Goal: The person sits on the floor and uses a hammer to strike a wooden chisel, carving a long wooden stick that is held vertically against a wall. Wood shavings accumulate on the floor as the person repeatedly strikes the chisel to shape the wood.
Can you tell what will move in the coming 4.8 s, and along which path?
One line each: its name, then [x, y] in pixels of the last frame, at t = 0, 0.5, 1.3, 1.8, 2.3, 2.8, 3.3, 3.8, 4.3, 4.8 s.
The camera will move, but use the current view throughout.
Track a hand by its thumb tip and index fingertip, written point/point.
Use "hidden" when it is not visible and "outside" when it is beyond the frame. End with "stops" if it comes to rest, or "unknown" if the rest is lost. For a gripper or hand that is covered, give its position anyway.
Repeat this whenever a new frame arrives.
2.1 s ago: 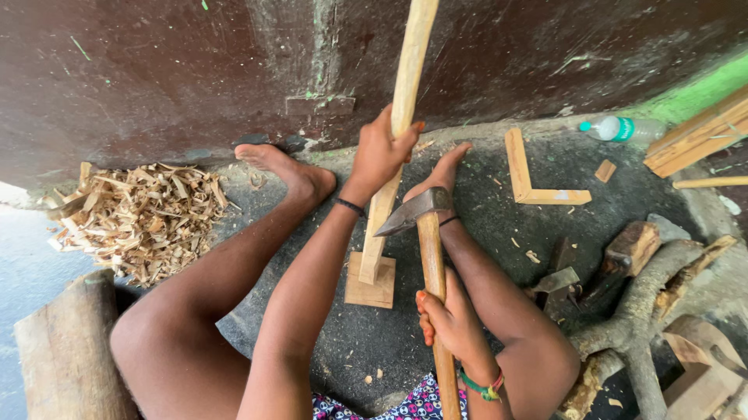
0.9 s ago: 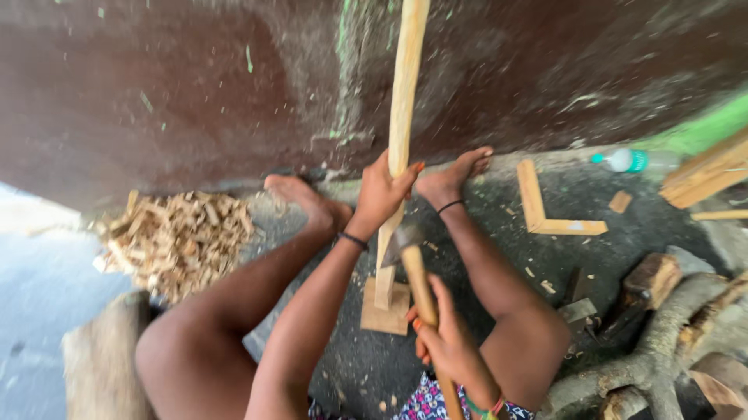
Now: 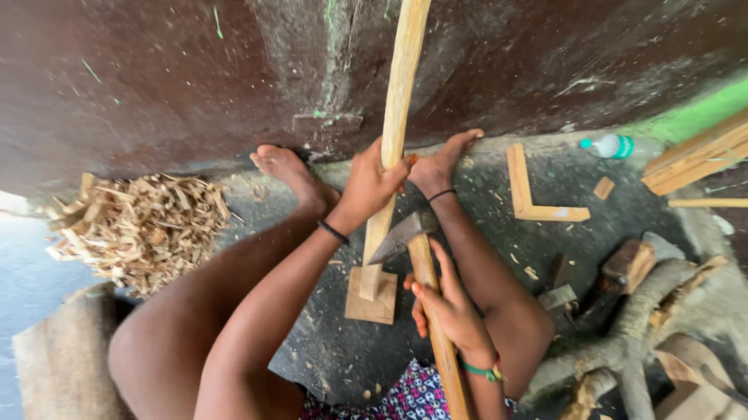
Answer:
long pale wooden stick: [394, 138] [396, 135] [394, 135] [392, 134] [394, 136] [392, 138] [383, 137] [397, 137] [388, 145] [385, 158]
adze-like hammer with wooden handle: [430, 292] [461, 278] [480, 295] [435, 287] [405, 308] [449, 304] [480, 297] [411, 309] [463, 310] [466, 323]
left hand: [411, 159]/[403, 152] [414, 164]/[408, 148] [413, 162]/[406, 153] [410, 164]/[402, 155] [411, 162]/[403, 150] [411, 163]/[404, 156] [403, 160]/[397, 150] [413, 157]/[408, 147] [405, 167]/[397, 166] [405, 169]/[396, 167]
right hand: [417, 287]/[431, 243] [452, 283]/[473, 232] [474, 304]/[501, 250] [425, 293]/[441, 250] [396, 298]/[405, 259] [438, 313]/[460, 264] [472, 307]/[502, 259] [398, 311]/[410, 272] [455, 315]/[476, 269] [457, 326]/[474, 279]

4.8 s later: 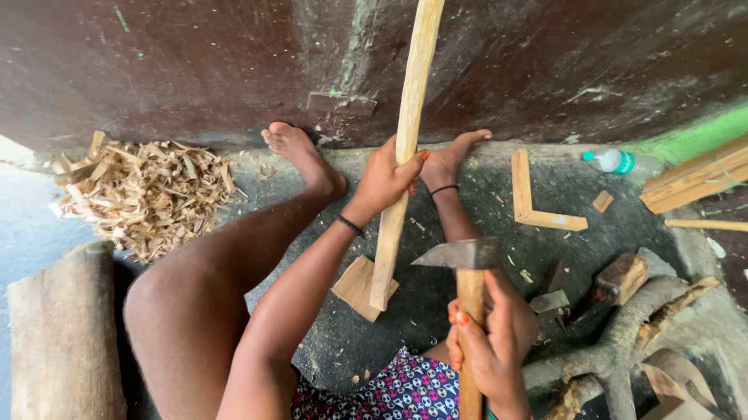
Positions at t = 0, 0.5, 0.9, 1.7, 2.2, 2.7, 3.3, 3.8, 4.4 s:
long pale wooden stick: [406, 142] [409, 149] [407, 141] [403, 127] [371, 125] [331, 146] [335, 144] [332, 151] [400, 163]
adze-like hammer with wooden handle: [470, 315] [432, 321] [421, 315] [470, 309] [484, 309] [409, 280] [391, 290] [398, 312] [452, 364]
square wooden block: [363, 288] [363, 288] [363, 288] [363, 288] [363, 288] [363, 288] [367, 293] [375, 307] [381, 319]
left hand: [425, 155]/[416, 153] [427, 158]/[417, 154] [426, 153]/[419, 146] [424, 148]/[417, 145] [397, 145]/[388, 153] [358, 169]/[351, 175] [360, 169]/[353, 173] [355, 153]/[350, 164] [413, 170]/[410, 173]
right hand: [461, 317]/[482, 273] [416, 325]/[434, 286] [411, 301]/[425, 265] [463, 316]/[487, 278] [478, 299]/[498, 269] [396, 250]/[402, 219] [375, 268]/[376, 239] [385, 289]/[389, 257] [449, 341]/[472, 306]

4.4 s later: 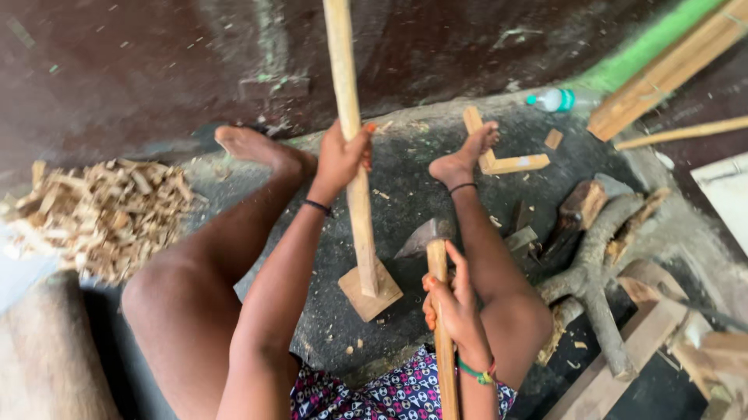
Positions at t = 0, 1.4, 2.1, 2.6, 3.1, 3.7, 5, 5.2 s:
long pale wooden stick: [351, 128] [373, 125] stops
adze-like hammer with wooden handle: [441, 301] [408, 306] [406, 292] [452, 273] [437, 274] [418, 289] [398, 302] [412, 293]
left hand: [364, 132]/[362, 137] [391, 131]/[388, 134] [385, 128]/[383, 129] [383, 134]/[385, 132] [386, 128]/[385, 129] [386, 132]/[387, 129] [385, 125]/[385, 125] [386, 125]/[387, 128]
right hand: [433, 281]/[448, 245] [398, 298]/[403, 264] [396, 281]/[405, 249] [441, 277]/[458, 238] [428, 280]/[449, 239] [407, 286]/[419, 250] [386, 292]/[394, 259] [402, 290]/[412, 255]

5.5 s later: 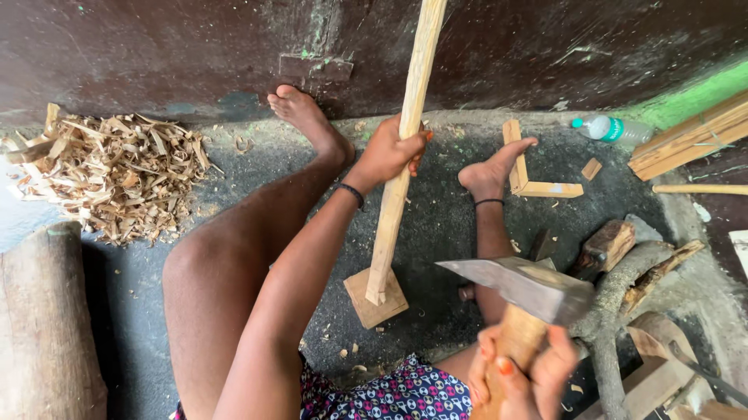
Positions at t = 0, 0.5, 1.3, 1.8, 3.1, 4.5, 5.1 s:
adze-like hammer with wooden handle: [514, 344] [453, 318] [462, 317] [400, 339] [455, 322] [487, 343] [451, 329]
right hand: [497, 356]/[539, 307] [444, 318]/[469, 283] [449, 323]/[477, 284] [388, 333]/[400, 296] [445, 323]/[471, 288] [477, 351]/[510, 307] [444, 328]/[468, 286]

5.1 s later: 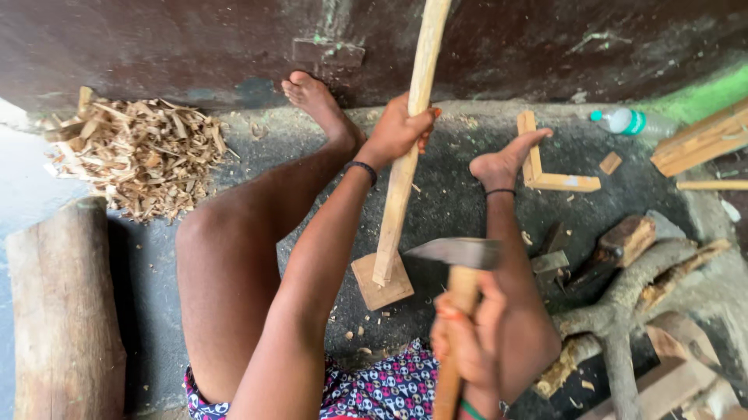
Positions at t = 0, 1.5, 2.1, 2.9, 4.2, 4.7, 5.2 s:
long pale wooden stick: [417, 111] [416, 109] [413, 107] [421, 113] [423, 96] [466, 113] [445, 90]
adze-like hammer with wooden handle: [458, 313] [450, 310] [436, 314] [433, 314] [415, 308] [463, 294] [441, 319]
left hand: [434, 114]/[431, 117] [436, 114]/[430, 118] [432, 110]/[428, 112] [441, 115]/[436, 119] [453, 102]/[423, 85] [460, 151]/[469, 121] [460, 125]/[449, 116]
right hand: [452, 310]/[478, 272] [443, 310]/[466, 273] [429, 300]/[445, 270] [426, 304]/[445, 275] [403, 306]/[418, 281] [451, 292]/[473, 262] [429, 330]/[455, 299]

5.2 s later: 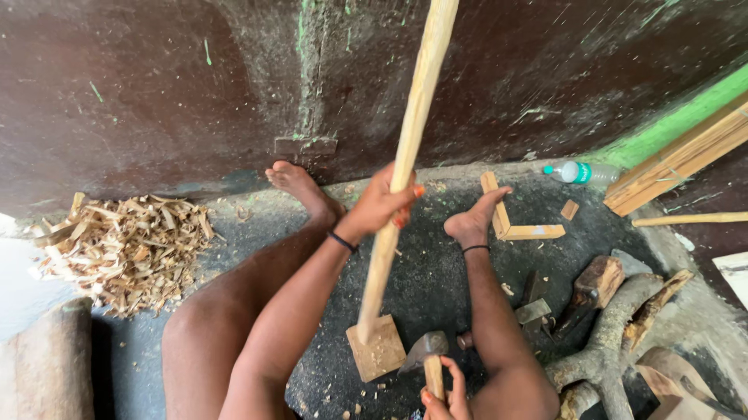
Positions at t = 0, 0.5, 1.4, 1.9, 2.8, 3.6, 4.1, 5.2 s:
long pale wooden stick: [404, 166] [393, 162] [398, 177] [397, 179] [396, 181] [397, 176] [399, 176] [387, 177]
adze-like hammer with wooden handle: [435, 376] [466, 336] [426, 319] [449, 316] [423, 326] [423, 320] [419, 323] [423, 318]
left hand: [421, 194]/[411, 186] [406, 186]/[398, 179] [412, 182]/[408, 172] [412, 185]/[407, 176] [402, 188]/[404, 167] [408, 184]/[410, 168] [409, 182]/[412, 162] [400, 178]/[400, 159]
right hand: [424, 390]/[445, 353] [455, 346]/[477, 302] [409, 302]/[420, 266] [444, 302]/[462, 262] [408, 319]/[421, 280] [410, 310]/[422, 270] stops

